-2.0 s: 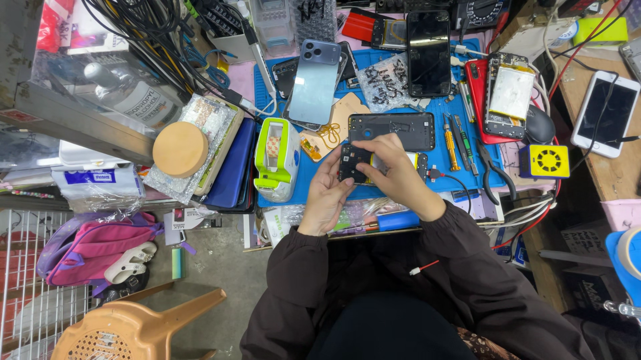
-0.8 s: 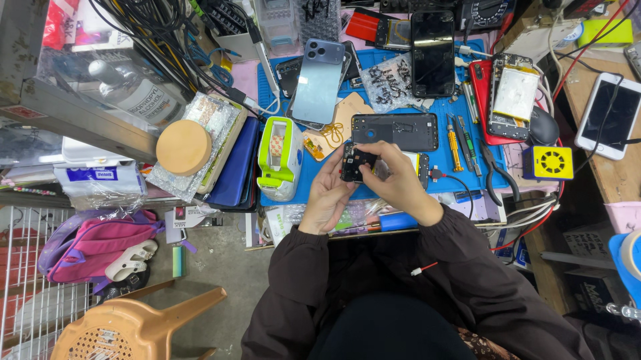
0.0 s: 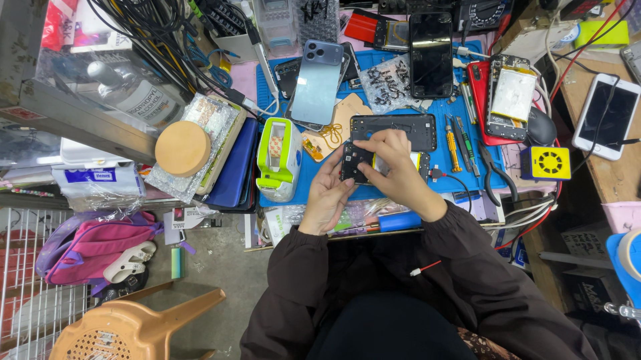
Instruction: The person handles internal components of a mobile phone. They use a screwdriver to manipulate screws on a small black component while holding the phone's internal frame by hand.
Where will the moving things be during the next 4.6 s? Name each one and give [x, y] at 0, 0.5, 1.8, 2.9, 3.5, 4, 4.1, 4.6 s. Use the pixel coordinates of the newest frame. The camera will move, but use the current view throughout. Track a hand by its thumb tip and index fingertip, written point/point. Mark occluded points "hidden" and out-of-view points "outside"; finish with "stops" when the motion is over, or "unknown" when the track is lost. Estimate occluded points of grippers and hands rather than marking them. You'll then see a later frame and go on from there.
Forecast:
opened phone frame with battery: [386, 165] [386, 166] [385, 171] [385, 168] [380, 175] stops
small black motherboard cover: [356, 163] [356, 164] [357, 166] [355, 161] [348, 174] stops
left hand: [353, 183]/[345, 148] [352, 182]/[345, 148] [360, 185]/[346, 148] [362, 176]/[349, 156] [355, 185]/[341, 171] [352, 186]/[338, 171] [348, 189]/[339, 172] [341, 195]/[344, 182]
right hand: [361, 168]/[358, 146] [359, 168]/[354, 144] [353, 150]/[350, 150] [370, 150]/[358, 144] [377, 199]/[369, 168] [374, 200]/[355, 174] [374, 201]/[355, 173] [375, 204]/[356, 178]

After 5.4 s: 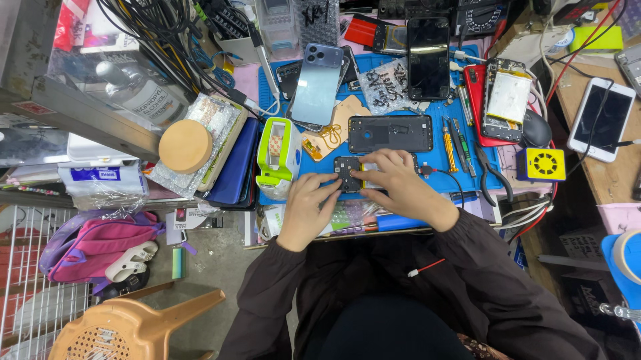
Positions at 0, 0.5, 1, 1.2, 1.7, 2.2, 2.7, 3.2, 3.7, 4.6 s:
small black motherboard cover: [348, 174] [347, 175] [348, 175] [348, 175] [348, 177] [348, 174] [345, 174] [350, 173] [359, 166] [348, 176]
left hand: [336, 195]/[339, 183] [339, 193]/[332, 168] [335, 188]/[334, 174] [334, 187]/[334, 173] [336, 190]/[333, 176] [337, 189]/[331, 167] [334, 187]/[328, 167] [338, 186]/[334, 174] [332, 194]/[327, 195] [342, 199]/[327, 177]
right hand: [363, 195]/[353, 175] [355, 195]/[347, 162] [354, 188]/[342, 165] [355, 187]/[342, 164] [355, 188]/[340, 166] [351, 186]/[338, 159] [350, 179]/[339, 154] [364, 166]/[359, 154] [372, 163]/[362, 148] [354, 169]/[343, 158]

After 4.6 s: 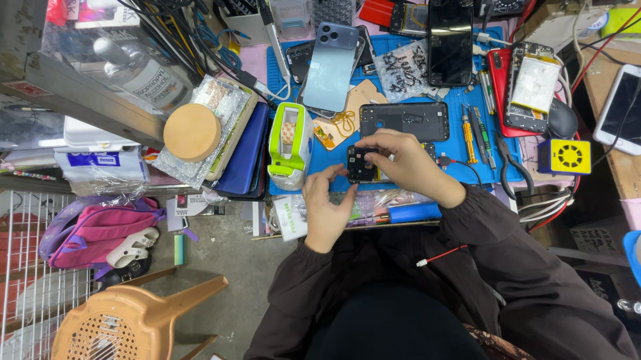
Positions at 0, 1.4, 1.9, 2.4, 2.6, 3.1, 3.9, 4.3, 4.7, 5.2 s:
left hand: [354, 188]/[340, 165] [352, 188]/[345, 174] [354, 187]/[344, 171] [354, 187]/[349, 174] [354, 187]/[352, 178] [353, 188]/[356, 180] [354, 186]/[351, 179] [354, 189]/[355, 181] stops
right hand: [368, 157]/[357, 145] [369, 160]/[359, 147] [368, 157]/[357, 145] [364, 168]/[355, 147] [363, 167]/[353, 147] [366, 172]/[355, 146] stops

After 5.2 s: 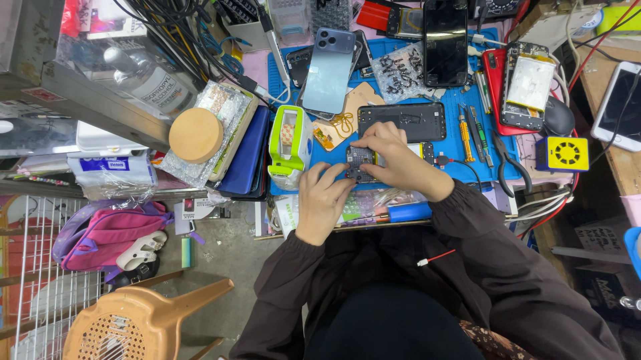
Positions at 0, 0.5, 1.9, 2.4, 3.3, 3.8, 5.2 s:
gold precision screwdriver: [465, 137] [465, 137] [465, 137] [465, 137] [465, 137] [465, 137] [551, 180]
left hand: [351, 188]/[351, 181] [352, 187]/[352, 181] [344, 187]/[352, 171] [348, 187]/[357, 165] [344, 171]/[352, 163] [355, 172]/[355, 159] [357, 174]/[354, 161]
right hand: [362, 171]/[351, 149] [363, 170]/[354, 149] [388, 177]/[370, 166] [379, 177]/[366, 171] [369, 176]/[365, 162] [370, 176]/[363, 162] [583, 177]/[577, 169]

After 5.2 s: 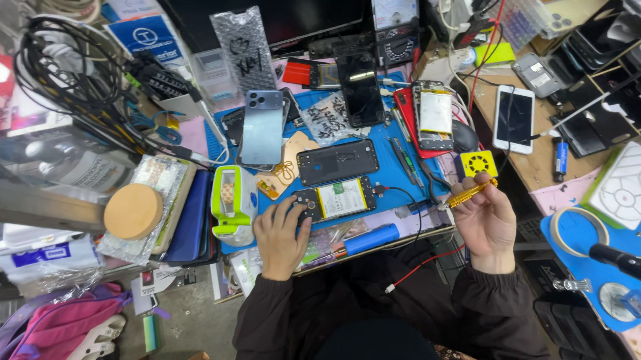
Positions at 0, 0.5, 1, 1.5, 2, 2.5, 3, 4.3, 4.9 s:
gold precision screwdriver: [468, 195] [422, 164] [389, 149] [390, 149] [345, 167] [322, 168] [321, 170] [322, 169] [299, 178]
right hand: [491, 189]/[484, 183] [447, 153]/[438, 158] [400, 140]/[392, 145] [402, 139]/[393, 144] [361, 151]/[353, 163] [330, 149]/[327, 161] [329, 153]/[326, 163] [330, 153]/[328, 162] [296, 181]/[301, 178]

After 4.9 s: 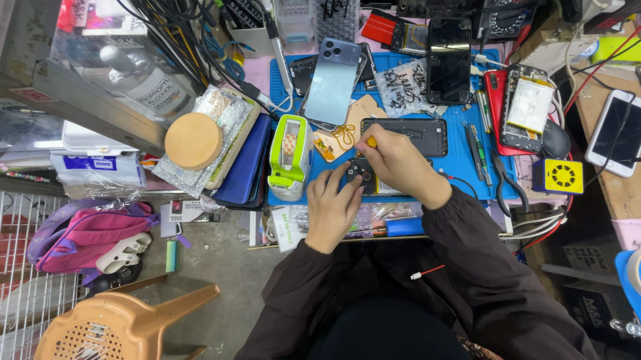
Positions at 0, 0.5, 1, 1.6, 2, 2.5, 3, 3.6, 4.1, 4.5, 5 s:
gold precision screwdriver: [369, 145] [359, 134] [363, 135] [366, 139] [365, 140] [355, 139] [416, 122] [468, 111] [416, 142] [380, 151] [378, 151]
left hand: [360, 191]/[359, 177] [359, 190]/[359, 177] [359, 190]/[358, 177] [359, 191]/[358, 178] [359, 192]/[358, 177] [357, 201]/[356, 177] [359, 204]/[351, 175] [359, 202]/[353, 176] [358, 203]/[349, 186] stops
right hand: [362, 148]/[367, 145] [345, 134]/[357, 114] [352, 142]/[361, 125] [349, 142]/[363, 121] [348, 146]/[363, 121] [351, 153]/[350, 126] [404, 130]/[437, 105] [455, 115]/[490, 95] [414, 146]/[435, 118] [374, 160]/[387, 126] [371, 160]/[384, 127]

